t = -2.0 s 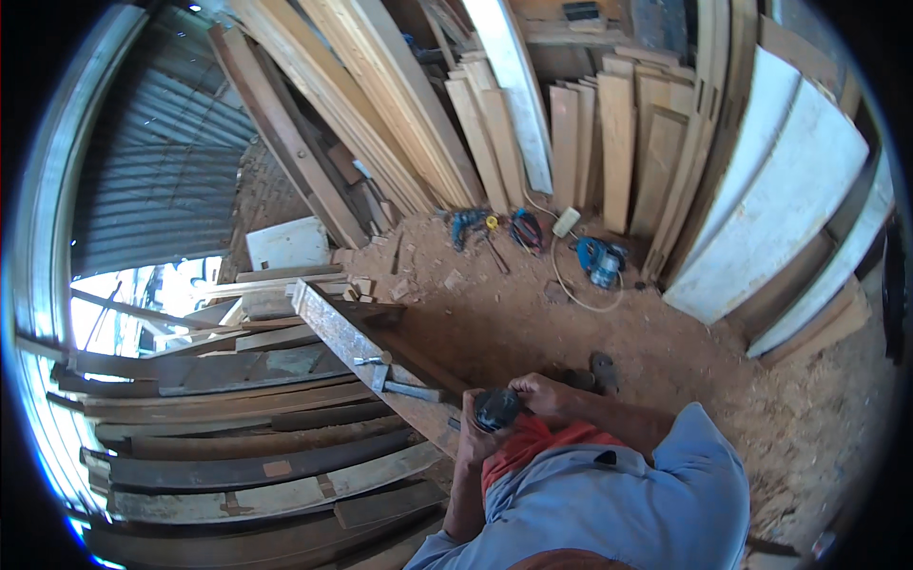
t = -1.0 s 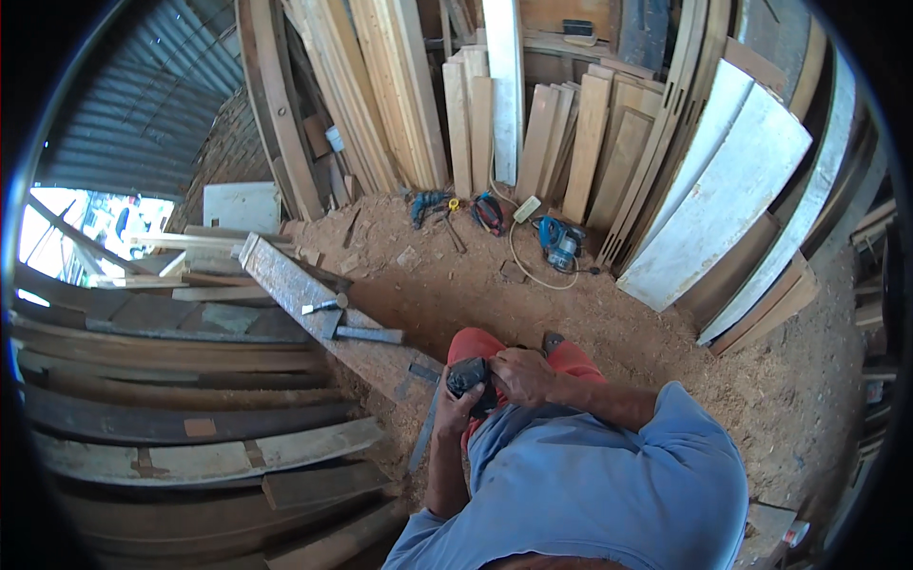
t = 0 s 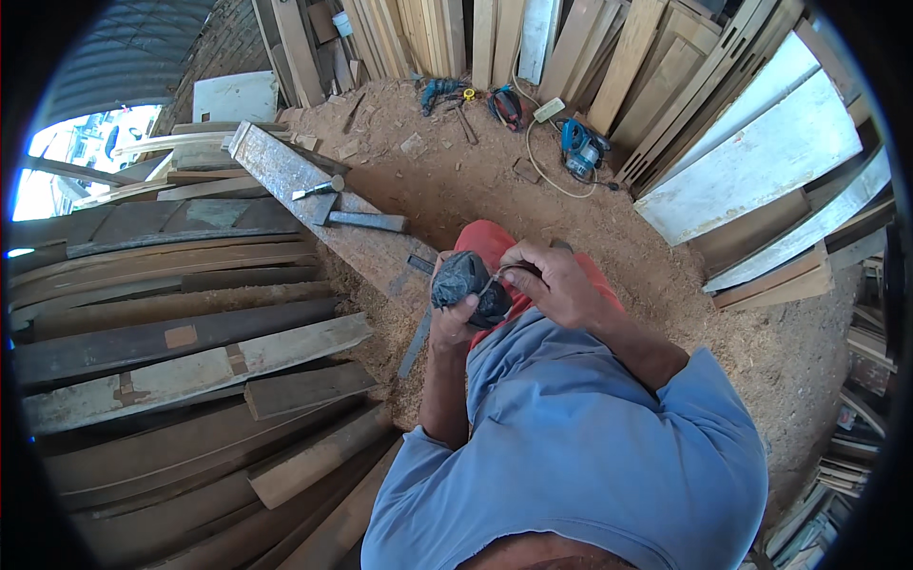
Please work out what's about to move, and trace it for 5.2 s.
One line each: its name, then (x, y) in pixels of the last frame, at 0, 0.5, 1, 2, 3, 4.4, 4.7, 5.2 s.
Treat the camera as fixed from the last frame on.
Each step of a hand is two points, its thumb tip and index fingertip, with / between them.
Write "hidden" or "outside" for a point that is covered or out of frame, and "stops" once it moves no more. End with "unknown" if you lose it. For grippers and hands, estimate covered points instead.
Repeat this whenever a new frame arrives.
container wrapped in black plastic: (469, 286) (467, 283) (470, 285) (483, 286) (496, 285) (507, 238) (485, 266) (479, 276)
thin white string: (495, 278) (485, 272) (498, 261) (499, 276) hidden (514, 231) (497, 279) (528, 298)
left hand: (476, 300)/(467, 260) (460, 285)/(464, 260) (470, 293)/(471, 256) (485, 288)/(484, 262) (507, 319)/(470, 261) (494, 304)/(478, 261) (501, 291)/(496, 252) (503, 300)/(486, 260)
right hand: (509, 278)/(506, 271) (511, 274)/(504, 267) (521, 242)/(516, 241) (511, 279)/(515, 273) (529, 274)/(528, 283) (538, 238)/(534, 251) (520, 271)/(521, 273) (515, 282)/(511, 293)

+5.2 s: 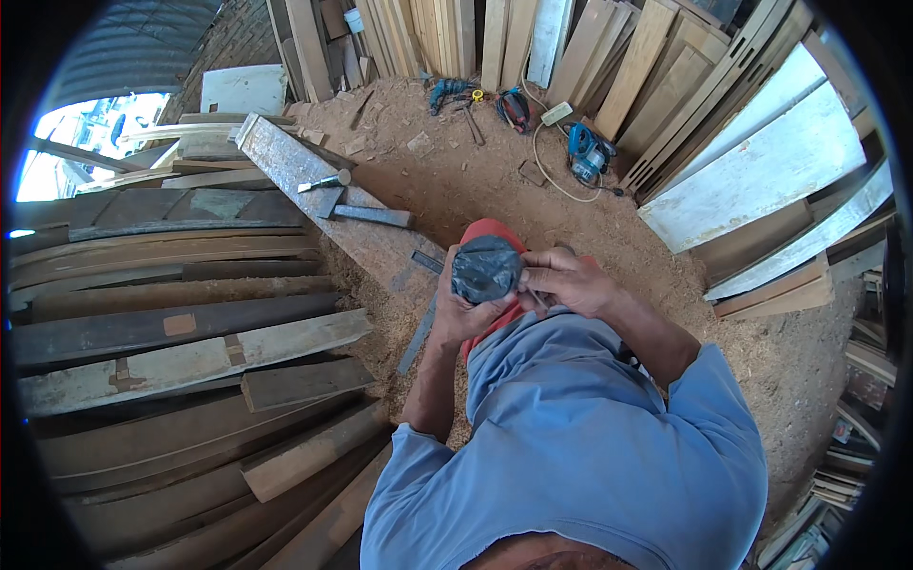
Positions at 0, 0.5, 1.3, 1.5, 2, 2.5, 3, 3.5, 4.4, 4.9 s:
thin white string: (534, 294) (514, 259) (518, 262) (516, 264) (501, 268) (505, 256) (502, 261) (510, 254) (517, 263) (515, 264)
left hand: (508, 296)/(493, 255) (496, 269)/(483, 243) (512, 276)/(501, 246) (506, 279)/(501, 250) (505, 258)/(487, 245) (490, 259)/(483, 246) (490, 261)/(486, 243) (491, 263)/(497, 246) (503, 268)/(495, 247) (488, 258)/(499, 242)
right hand: (521, 278)/(517, 289) (526, 259)/(521, 268) (523, 238)/(529, 254) (519, 250)/(524, 256) (533, 283)/(536, 276) (525, 269)/(522, 257) (517, 269)/(512, 258) (521, 259)/(518, 241) (520, 252)/(527, 248) (525, 265)/(514, 253)

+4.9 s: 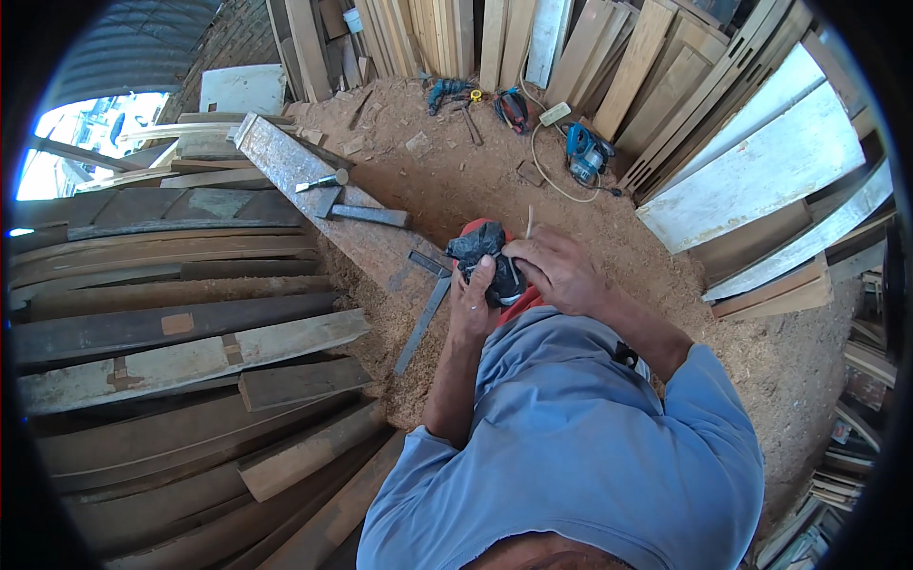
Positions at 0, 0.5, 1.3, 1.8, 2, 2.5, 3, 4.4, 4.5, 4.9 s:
container wrapped in black plastic: (486, 259) (486, 261) (495, 255) (496, 251) (497, 253) (498, 250) (497, 250) stops
thin white string: (512, 264) (522, 233) (515, 224) (515, 242) (516, 247) (513, 243) (509, 242) (497, 250) stops
left hand: (485, 258)/(496, 242) (476, 256)/(497, 237) (492, 250)/(502, 235) (490, 243)/(502, 223) (492, 249)/(506, 229) (493, 240)/(509, 224) (492, 239)/(504, 225) (511, 254)/(500, 233) (511, 252)/(501, 229) (511, 250)/(504, 225)
right hand: (521, 264)/(511, 252) (521, 267)/(510, 254) (523, 250)/(515, 239) (529, 243)/(525, 228) (529, 243)/(528, 229) (527, 255)/(521, 231) (532, 232)/(527, 225) (522, 247)/(520, 238) (524, 251)/(520, 241) (528, 244)/(517, 234)

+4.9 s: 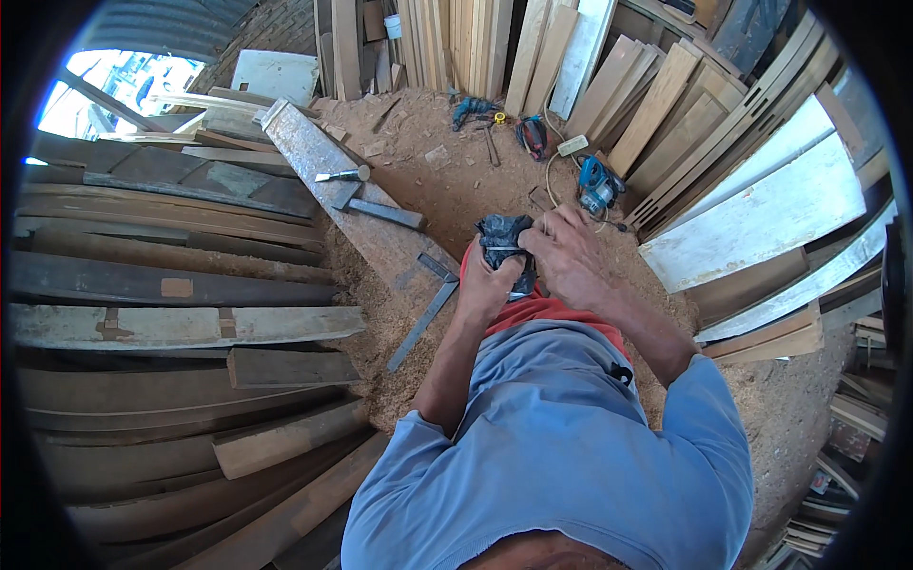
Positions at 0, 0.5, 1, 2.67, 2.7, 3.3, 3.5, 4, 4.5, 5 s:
right hand: (538, 252)/(529, 241) (530, 254)/(526, 241) (539, 248)/(534, 237) (532, 248)/(523, 233) (532, 249)/(523, 234) (526, 247)/(529, 240) (533, 253)/(533, 249) (535, 265)/(534, 257) (534, 269)/(535, 266) (531, 275)/(531, 259)

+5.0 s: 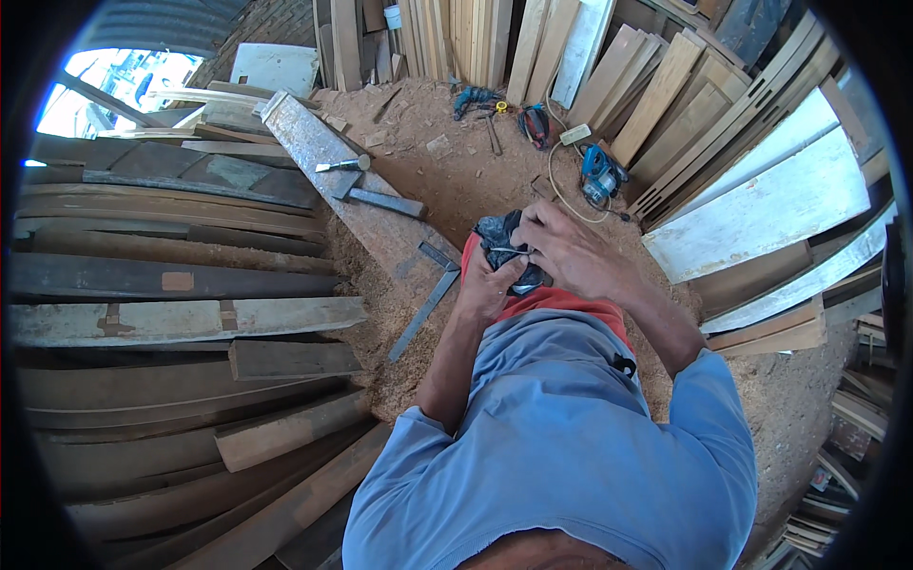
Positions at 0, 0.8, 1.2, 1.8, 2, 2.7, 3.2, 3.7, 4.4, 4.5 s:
thin white string: (511, 251) (520, 238) (521, 238) (516, 245) (519, 245) (514, 245) (521, 245) stops
right hand: (532, 263)/(532, 247) (531, 251)/(532, 249) (538, 246)/(540, 241) (537, 236)/(539, 226) (541, 232)/(545, 220) (537, 250)/(533, 243) (545, 262)/(544, 250) (543, 239)/(544, 230) (552, 243)/(550, 233) (563, 232)/(557, 224)

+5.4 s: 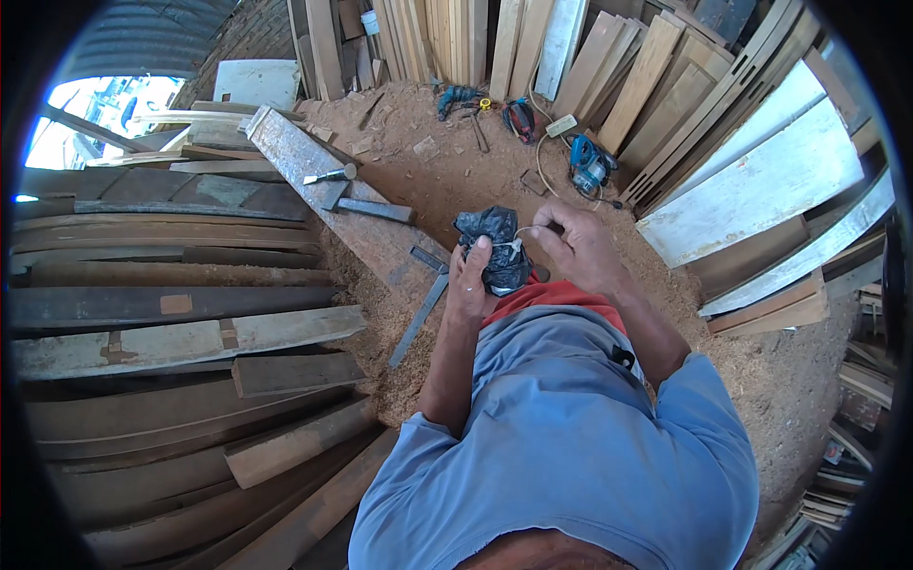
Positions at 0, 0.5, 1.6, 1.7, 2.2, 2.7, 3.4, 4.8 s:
left hand: (484, 237)/(504, 229) (484, 236)/(482, 220) (488, 236)/(487, 219) (487, 236)/(490, 220) (478, 235)/(488, 223) (493, 243)/(470, 227) (496, 242)/(482, 227) (500, 244)/(499, 229)
right hand: (539, 231)/(542, 231) (520, 261)/(524, 249) (525, 235)/(527, 223) (529, 222)/(532, 211) (530, 254)/(529, 245) (515, 246)/(523, 234) (526, 263)/(524, 249) (527, 263)/(530, 251)

